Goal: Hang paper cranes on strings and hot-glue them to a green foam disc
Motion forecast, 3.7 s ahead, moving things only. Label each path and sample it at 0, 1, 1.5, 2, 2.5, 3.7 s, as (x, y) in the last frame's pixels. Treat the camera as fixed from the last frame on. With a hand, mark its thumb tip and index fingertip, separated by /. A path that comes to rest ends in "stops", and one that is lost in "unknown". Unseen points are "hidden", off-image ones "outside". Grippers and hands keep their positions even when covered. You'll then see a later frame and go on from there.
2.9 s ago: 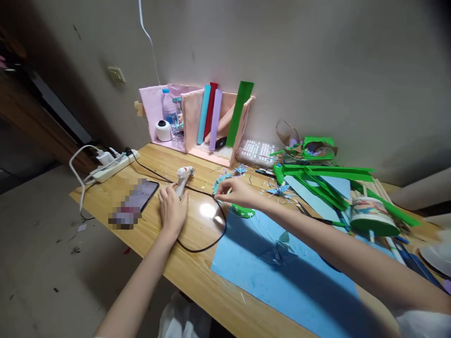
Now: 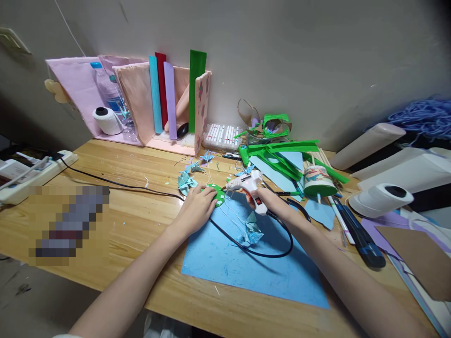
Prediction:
white hot glue gun: (252, 184) (255, 182) (201, 172) (138, 173) hidden (139, 174)
left hand: (218, 201)/(220, 195) (218, 200)/(220, 197) (133, 176)/(156, 185) (105, 219)/(108, 207) (138, 212)/(140, 204) (220, 187)/(222, 192)
right hand: (250, 194)/(248, 204) (253, 187)/(248, 200) (195, 176)/(188, 183) (124, 185)/(135, 178) unknown

